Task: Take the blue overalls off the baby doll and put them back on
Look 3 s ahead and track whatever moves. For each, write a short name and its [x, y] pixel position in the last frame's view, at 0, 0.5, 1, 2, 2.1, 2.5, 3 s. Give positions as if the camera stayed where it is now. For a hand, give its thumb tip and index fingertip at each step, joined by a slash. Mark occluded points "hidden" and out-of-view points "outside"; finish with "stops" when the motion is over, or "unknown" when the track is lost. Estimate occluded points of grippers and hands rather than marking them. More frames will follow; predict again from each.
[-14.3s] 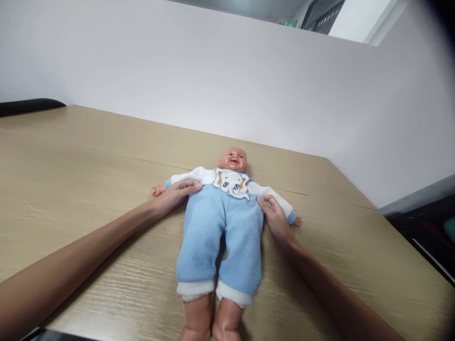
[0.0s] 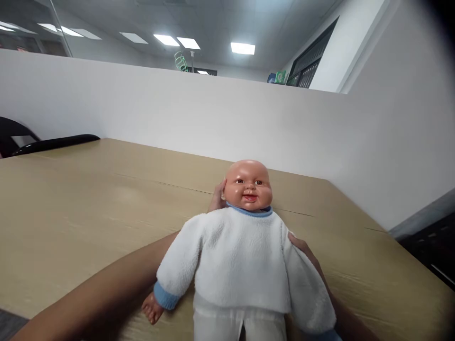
baby doll in white top: [243, 270] [238, 247] [234, 223] stops

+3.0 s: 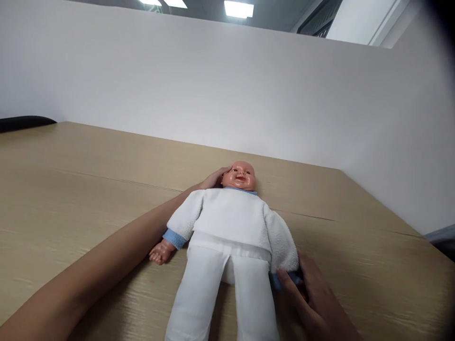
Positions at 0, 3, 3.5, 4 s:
baby doll in white top: [232, 237] [230, 222] stops

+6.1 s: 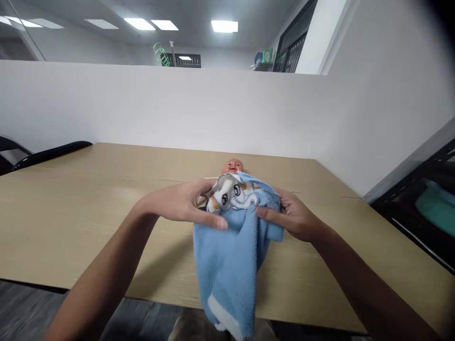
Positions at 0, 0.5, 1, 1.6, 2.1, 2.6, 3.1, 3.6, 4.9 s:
blue fleece overalls: [233, 242] [227, 222] [234, 233] [241, 240] [249, 241] [236, 254] [236, 228] [230, 246] [249, 218]
left hand: [233, 215]/[236, 201] [229, 196]/[233, 193] unknown
right hand: [251, 216]/[240, 198] [248, 227]/[237, 207] [242, 231]/[227, 213] [244, 228]/[232, 222] [260, 245]/[239, 239] [232, 249]/[234, 243] [228, 223]/[230, 217] [221, 246]/[228, 245] [258, 226]/[244, 205]

